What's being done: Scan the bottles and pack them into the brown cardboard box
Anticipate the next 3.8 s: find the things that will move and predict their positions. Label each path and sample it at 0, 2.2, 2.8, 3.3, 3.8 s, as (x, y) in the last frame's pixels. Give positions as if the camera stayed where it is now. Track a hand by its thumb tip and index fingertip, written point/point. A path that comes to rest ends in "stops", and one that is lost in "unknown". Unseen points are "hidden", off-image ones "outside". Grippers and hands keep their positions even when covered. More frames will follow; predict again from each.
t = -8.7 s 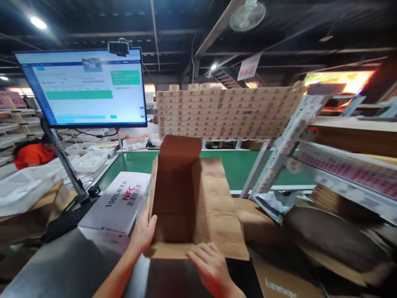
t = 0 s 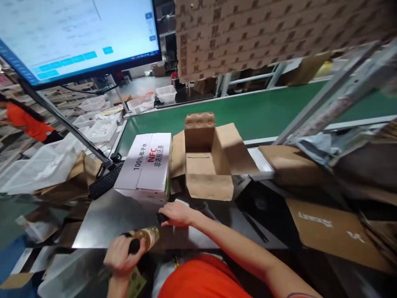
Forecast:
gray handheld barcode scanner: hidden (243, 221) (239, 196) (237, 183) (236, 203)
dark bottle with yellow label: hidden (173, 237) (206, 142) (193, 147) (193, 147)
golden drink bottle with black cap: (164, 217) (191, 205) (191, 205) (191, 205) (181, 208)
yellow drink bottle: (145, 238) (160, 222) stops
left hand: (140, 238)/(134, 242) (131, 231)/(170, 202) (211, 137)/(207, 138) (199, 134)/(192, 136) (191, 220)/(186, 214)
right hand: (161, 228)/(160, 213) (262, 242)/(243, 233) unknown

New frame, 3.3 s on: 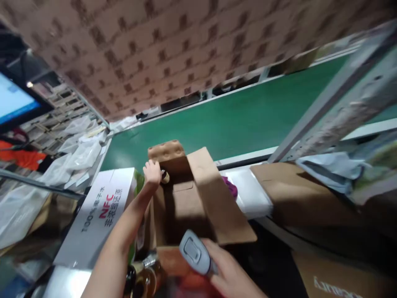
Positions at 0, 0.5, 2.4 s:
gray handheld barcode scanner: (197, 252) (191, 296) (193, 256)
golden drink bottle with black cap: (146, 280) (137, 277) (178, 172)
left hand: (165, 161)/(157, 164) outside/(145, 283) (177, 167)/(176, 165)
right hand: (207, 266)/(191, 246) outside (198, 272)/(196, 229)

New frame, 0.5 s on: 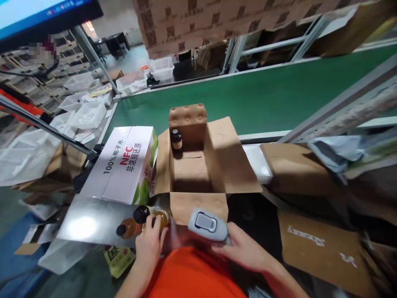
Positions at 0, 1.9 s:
gray handheld barcode scanner: (208, 225) (208, 203)
golden drink bottle with black cap: (153, 216) (198, 139)
left hand: (161, 230)/(159, 221) (196, 135)/(195, 133)
right hand: (214, 249)/(206, 239) (213, 212)/(210, 186)

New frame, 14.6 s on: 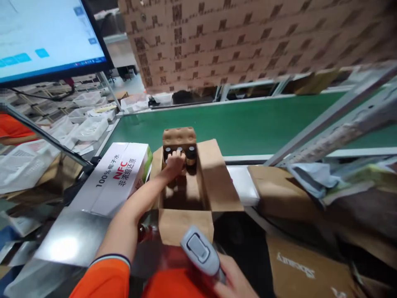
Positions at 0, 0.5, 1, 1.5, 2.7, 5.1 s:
gray handheld barcode scanner: (202, 252) (164, 259) (143, 296) (147, 295) hidden hidden
red drink bottle: (181, 175) (179, 166) (179, 166) (179, 166) (179, 166) hidden
red drink bottle with pale label: (145, 232) (131, 241) (111, 270) outside hidden hidden
left hand: (182, 162)/(182, 158) (133, 237)/(129, 229) (93, 273)/(89, 278) outside (201, 167)/(204, 165) unknown
right hand: (202, 279)/(195, 267) (173, 293)/(169, 279) outside outside unknown

